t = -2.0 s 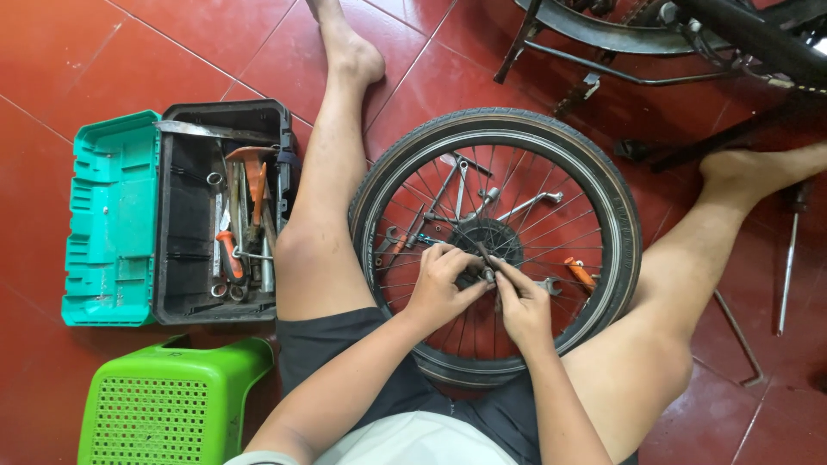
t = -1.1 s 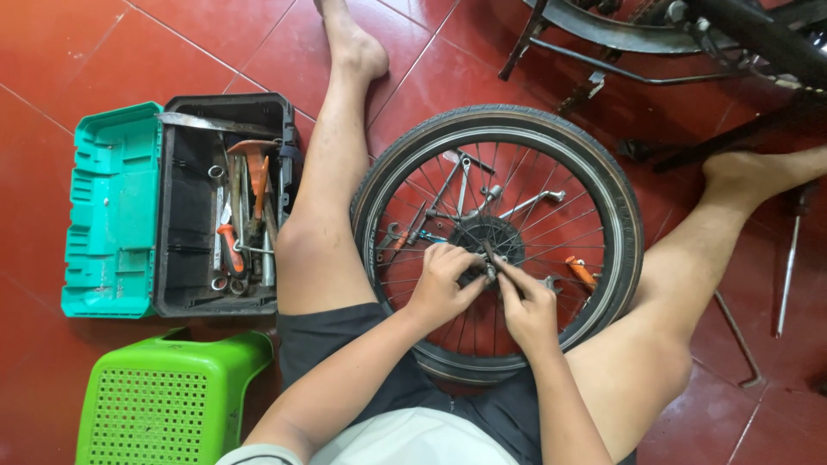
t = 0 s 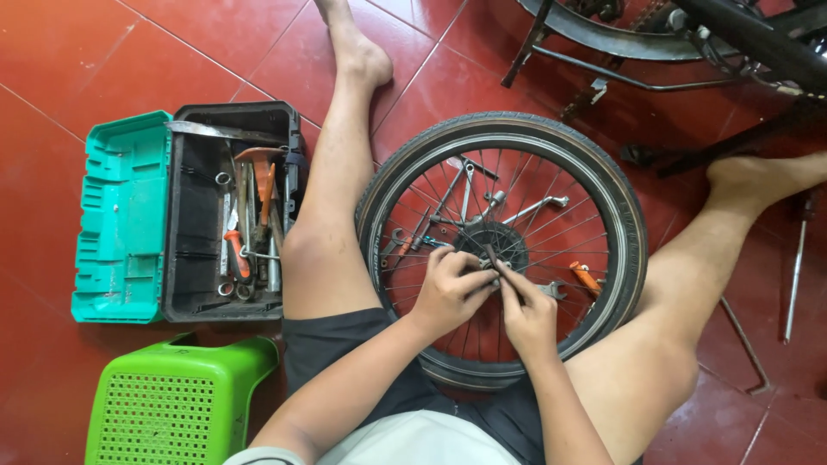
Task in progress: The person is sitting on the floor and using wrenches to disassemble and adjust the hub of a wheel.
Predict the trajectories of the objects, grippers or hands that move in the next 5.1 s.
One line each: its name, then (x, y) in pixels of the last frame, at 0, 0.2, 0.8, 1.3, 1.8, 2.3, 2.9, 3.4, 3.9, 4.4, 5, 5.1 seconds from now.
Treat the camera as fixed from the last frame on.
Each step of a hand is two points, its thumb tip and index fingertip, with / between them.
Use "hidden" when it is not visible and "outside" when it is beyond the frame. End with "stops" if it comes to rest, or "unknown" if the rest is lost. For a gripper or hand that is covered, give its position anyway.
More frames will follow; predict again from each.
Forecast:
thin dark metal tool: (495, 262) (502, 269) (502, 269) (500, 264) (511, 286) (509, 288) (508, 265) (510, 261) (515, 261) (520, 260) (545, 257) (540, 257)
right hand: (503, 279)/(497, 262) (507, 288)/(501, 271) (504, 294)/(499, 272) (499, 288)/(492, 269) (503, 288)/(502, 274) (501, 286)/(498, 272) (499, 288)/(494, 270) (500, 283)/(491, 266) (501, 283)/(496, 269) (504, 283)/(501, 272) (504, 286)/(515, 265) (504, 283)/(512, 263)

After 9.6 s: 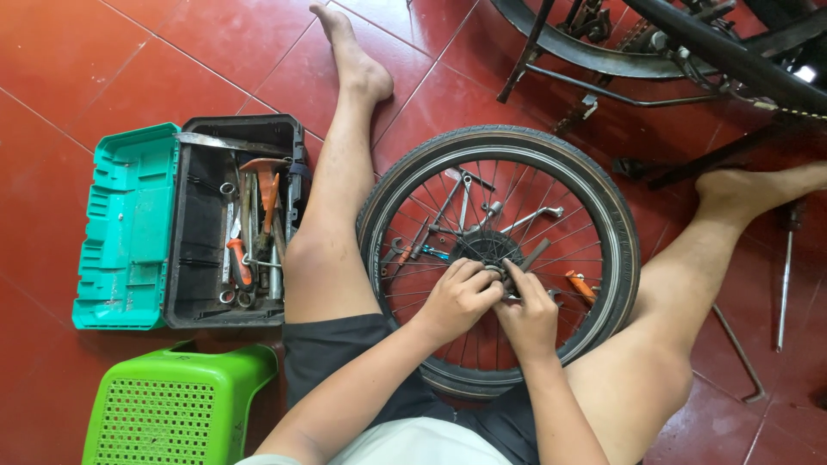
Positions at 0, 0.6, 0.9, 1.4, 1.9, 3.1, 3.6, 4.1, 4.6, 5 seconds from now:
thin dark metal tool: (531, 257) (530, 257) (531, 256) (532, 255) (532, 255) (532, 258) (530, 257) (533, 258) (546, 262) (547, 269)
left hand: (499, 290)/(497, 288) (499, 286)/(495, 286) (498, 287)/(496, 286) (499, 284)/(495, 286) (500, 287)/(496, 287) (505, 287)/(497, 289) (496, 284)/(493, 285) (498, 286)/(493, 287) (503, 289)/(495, 286) (485, 298)/(494, 271)
right hand: (495, 285)/(504, 260) (499, 288)/(502, 265) (494, 288)/(502, 262) (495, 283)/(503, 261) (495, 286)/(503, 263) (499, 290)/(502, 269) (498, 291)/(502, 268) (504, 290)/(505, 268) (511, 289)/(519, 264) (505, 294)/(519, 271)

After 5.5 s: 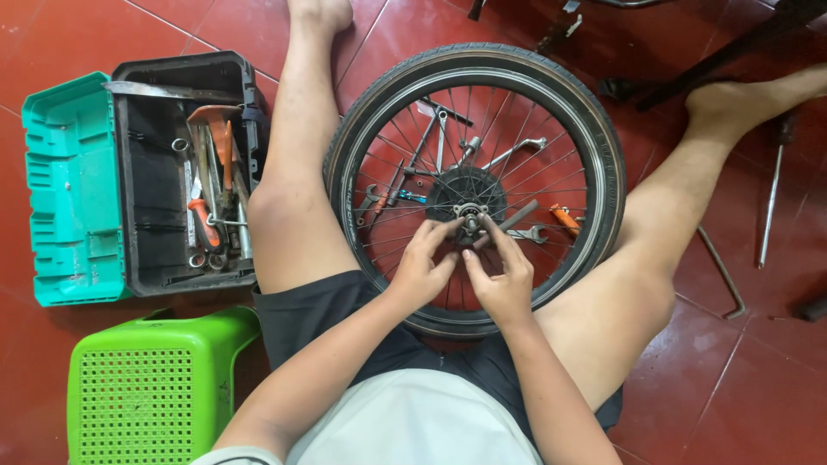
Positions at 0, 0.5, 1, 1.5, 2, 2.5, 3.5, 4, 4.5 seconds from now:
thin dark metal tool: (512, 220) (509, 225) (509, 221) (512, 222) (507, 216) (506, 210) (514, 199) (513, 195) (521, 195)
left hand: (453, 256)/(464, 219) (450, 255)/(464, 219) (456, 254)/(450, 203) (462, 252)/(459, 201) (467, 251)/(450, 203) (460, 251)/(461, 204) (463, 263)/(475, 211) (455, 260)/(479, 202) (452, 264)/(473, 205)
right hand: (468, 248)/(487, 214) (465, 253)/(487, 220) (468, 245)/(486, 216) (470, 247)/(490, 217) (462, 241)/(486, 212) (464, 240)/(482, 216) (459, 236)/(487, 198) stops

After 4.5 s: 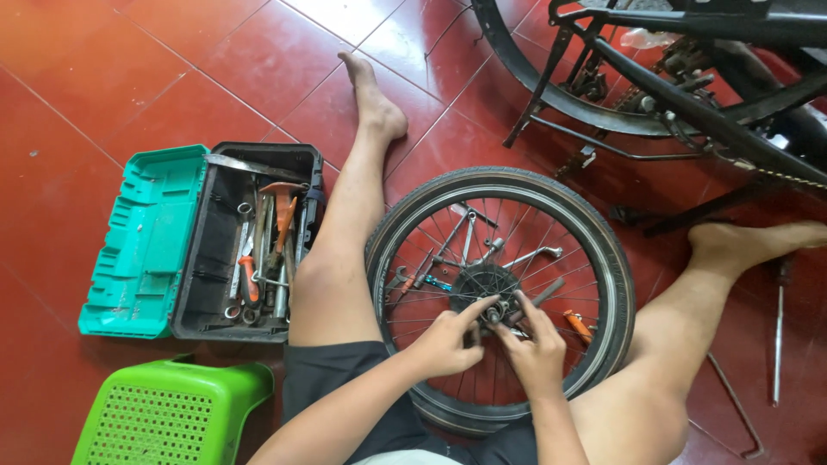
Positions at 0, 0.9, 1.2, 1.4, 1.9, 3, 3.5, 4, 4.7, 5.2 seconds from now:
thin dark metal tool: (544, 294) (539, 288) (554, 295) (547, 291) (551, 292) (558, 293) (560, 296) (542, 298) (550, 306) (558, 306)
left hand: (476, 349)/(500, 297) (473, 360)/(495, 311) (481, 348)/(511, 306) (478, 360)/(501, 311) (481, 354)/(506, 313) (487, 355)/(505, 310) (483, 348)/(507, 310) (483, 350)/(510, 310) (480, 357)/(503, 314) (484, 352)/(511, 318)
right hand: (497, 323)/(518, 293) (486, 327)/(516, 289) (511, 322)/(531, 293) (489, 334)/(526, 287) (499, 333)/(529, 286) (498, 327)/(534, 287) (510, 325)/(535, 293) (499, 330)/(522, 295) (505, 334)/(527, 303) (514, 329)/(532, 303)

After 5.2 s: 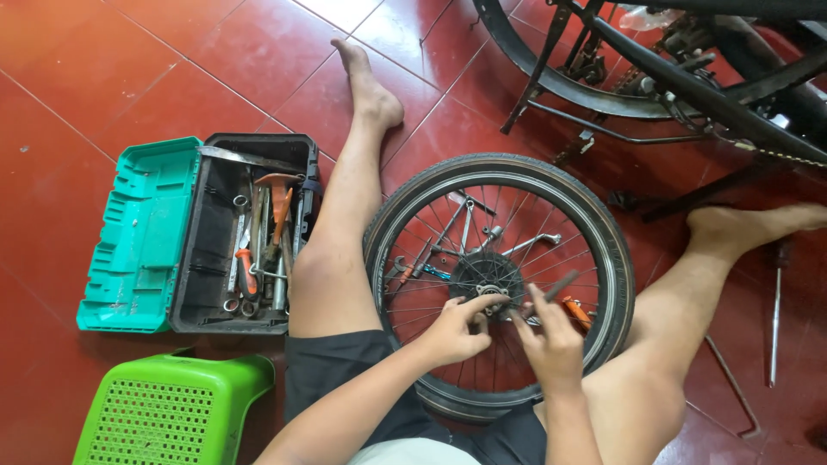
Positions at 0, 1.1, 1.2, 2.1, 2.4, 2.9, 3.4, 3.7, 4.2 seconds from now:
thin dark metal tool: (556, 289) (548, 287) (554, 290) (535, 275) (559, 288) (553, 283) (545, 282) (546, 281) (554, 286)
right hand: (512, 313)/(530, 287) (501, 319)/(524, 287) (506, 317)/(532, 287) (486, 312)/(512, 274) (504, 320)/(536, 284) (503, 315)/(531, 283) (497, 318)/(523, 282) (493, 322)/(526, 278) (500, 320)/(528, 284)

